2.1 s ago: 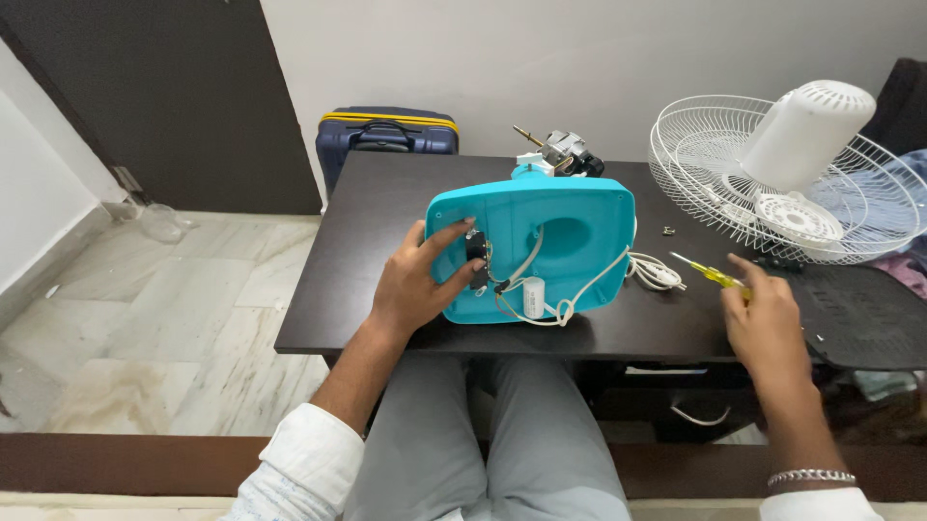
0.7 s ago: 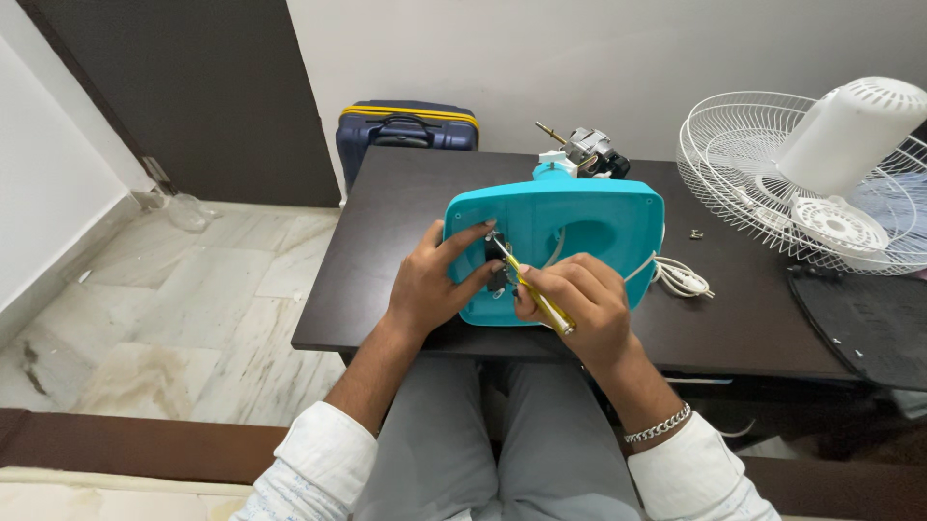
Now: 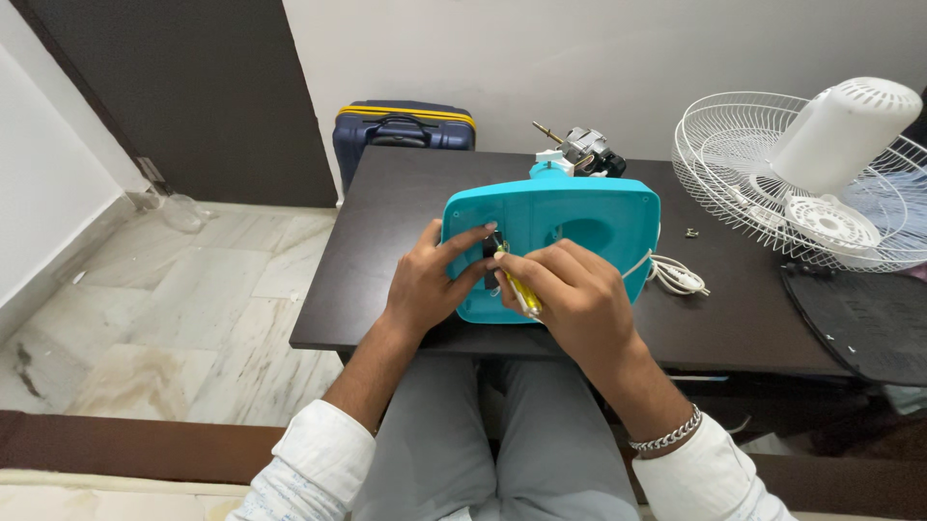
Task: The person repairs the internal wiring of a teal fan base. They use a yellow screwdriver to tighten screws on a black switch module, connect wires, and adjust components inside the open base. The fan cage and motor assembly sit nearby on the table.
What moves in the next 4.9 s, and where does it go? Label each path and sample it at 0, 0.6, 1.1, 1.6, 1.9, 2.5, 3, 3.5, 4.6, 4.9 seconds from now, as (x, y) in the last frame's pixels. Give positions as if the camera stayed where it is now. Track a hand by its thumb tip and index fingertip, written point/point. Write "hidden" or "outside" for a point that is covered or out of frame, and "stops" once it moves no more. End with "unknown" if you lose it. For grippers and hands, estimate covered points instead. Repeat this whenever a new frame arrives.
yellow screwdriver: (514, 279) (498, 277) (491, 274) (497, 275) (497, 269) (500, 259) (502, 266) (501, 271) (491, 274) (501, 275)
right hand: (497, 279)/(504, 262) (478, 297)/(468, 299) (474, 316)/(460, 319) (474, 312)/(463, 317) (473, 314)/(467, 308) (493, 293)/(484, 283) (480, 308)/(483, 284) (491, 305)/(481, 300) (473, 304)/(466, 304) (475, 302)/(469, 296)

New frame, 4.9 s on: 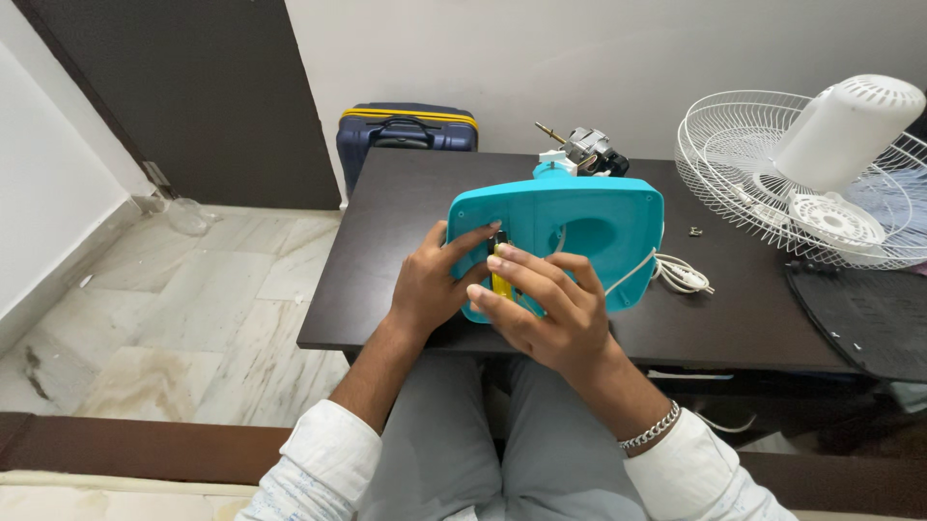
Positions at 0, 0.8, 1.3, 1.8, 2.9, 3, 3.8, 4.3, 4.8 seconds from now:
yellow screwdriver: (501, 274) (500, 271) (493, 271) (495, 273) (514, 303) (523, 313) (533, 288) (525, 284) (519, 289)
right hand: (476, 301)/(470, 295) (476, 306)/(469, 309) (480, 309)/(464, 307) (484, 301)/(471, 291) (488, 336)/(528, 316) (497, 323)/(535, 313) (517, 293)/(531, 278) (513, 292)/(508, 275) (509, 308)/(500, 286)

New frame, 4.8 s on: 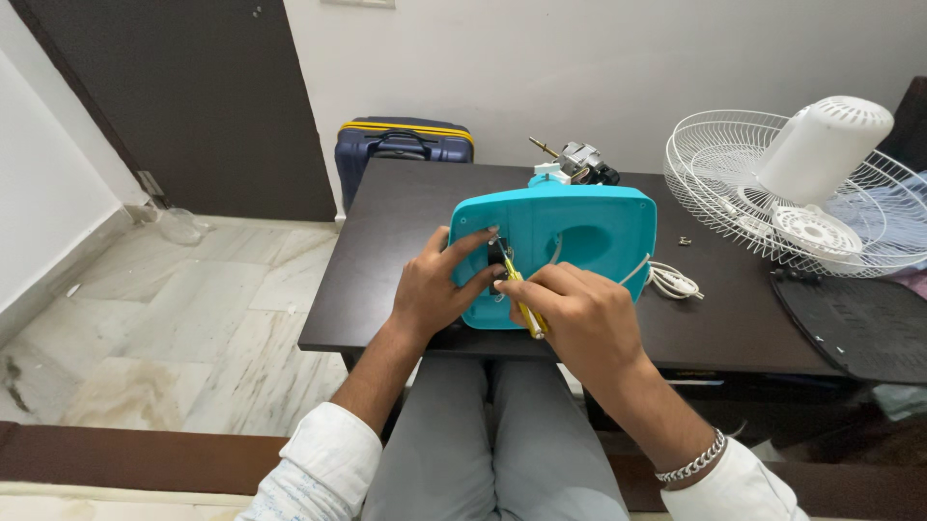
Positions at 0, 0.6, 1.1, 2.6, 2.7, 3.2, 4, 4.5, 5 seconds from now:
teal fan base: (553, 258) (553, 261) (552, 260) (551, 263) (551, 262) (548, 261) (549, 257) (536, 247) (527, 245)
yellow screwdriver: (520, 289) (518, 289) (516, 286) (509, 286) (515, 285) (520, 281) (513, 276) (487, 260) (414, 255)
left hand: (502, 275)/(491, 228) (502, 276)/(493, 230) (499, 273)/(494, 233) (493, 272)/(493, 234) (493, 271)/(492, 235) (494, 270)/(487, 232) (507, 281)/(489, 252) (491, 258)/(484, 243) (435, 253)/(420, 251)
right hand: (511, 308)/(503, 286) (508, 304)/(501, 283) (507, 300)/(507, 285) (502, 293)/(508, 281) (507, 292)/(515, 282) (511, 288)/(524, 283) (504, 280)/(526, 282) (476, 303)/(505, 238) (577, 184)/(603, 146)

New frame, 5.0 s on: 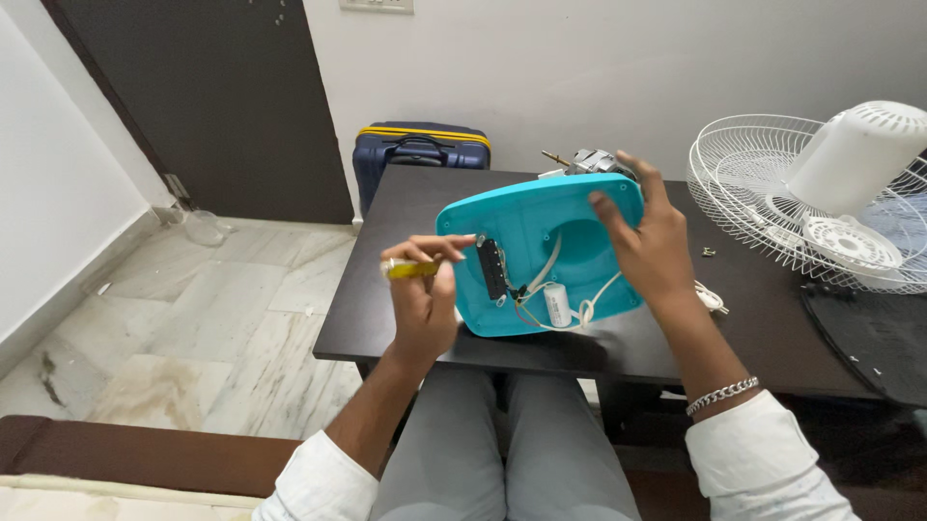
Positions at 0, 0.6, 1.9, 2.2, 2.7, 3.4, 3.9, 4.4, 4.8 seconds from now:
yellow screwdriver: (423, 265) (431, 254) (443, 267) (447, 265) (476, 265) (481, 267) (473, 259) (477, 258) (472, 252)
left hand: (444, 263)/(429, 261) (423, 260)/(400, 256) (452, 275)/(431, 274) (457, 272)/(436, 271) (492, 279)/(478, 246) (496, 283)/(480, 274) (471, 269)/(467, 261) (496, 286)/(485, 268) (476, 267)/(461, 255)
right hand: (593, 193)/(622, 153) (618, 192)/(619, 177) (615, 196)/(619, 177) (616, 197)/(621, 178) (614, 190)/(619, 172) (615, 199)/(618, 179) (615, 203)/(617, 183) (624, 205)/(623, 183) (624, 207)/(622, 186)

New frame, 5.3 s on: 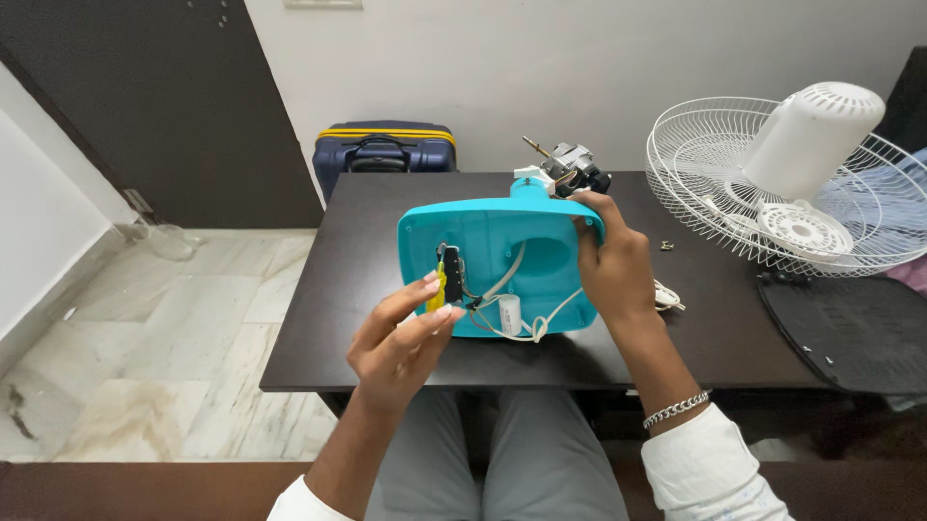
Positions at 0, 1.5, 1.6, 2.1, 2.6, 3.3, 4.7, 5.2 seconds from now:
left hand: (461, 317)/(449, 312) (450, 322)/(440, 311) (442, 315)/(435, 307) (425, 302)/(436, 295) (454, 316)/(451, 317) (433, 308)/(441, 307) (442, 311)/(420, 305) (460, 316)/(431, 315)
right hand: (577, 215)/(575, 194) (579, 214)/(579, 196) (579, 216)/(580, 197) (580, 220)/(576, 198) (583, 222)/(581, 202) (584, 222)/(580, 198) (589, 221)/(589, 204) (590, 222)/(590, 204)

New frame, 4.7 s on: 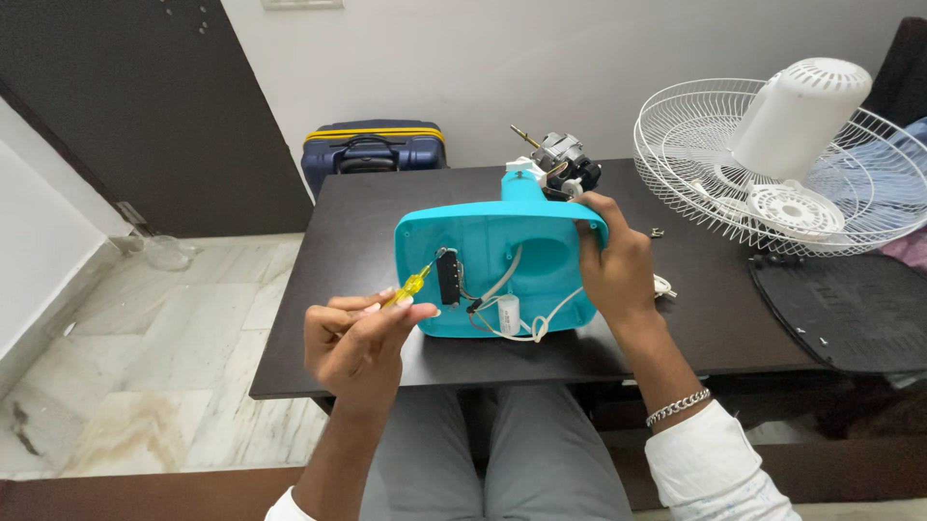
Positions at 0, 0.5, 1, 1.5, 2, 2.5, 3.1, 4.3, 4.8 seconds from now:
yellow screwdriver: (410, 287) (422, 296) (441, 298) (430, 293) (423, 296) (424, 291) (421, 300) (426, 283) (437, 298)
left hand: (432, 314)/(409, 310) (451, 318)/(421, 319) (474, 316)/(440, 327) (454, 312)/(428, 318) (449, 315)/(420, 324) (463, 319)/(425, 309) (452, 307)/(405, 309) (444, 295)/(421, 307) (463, 309)/(450, 304)

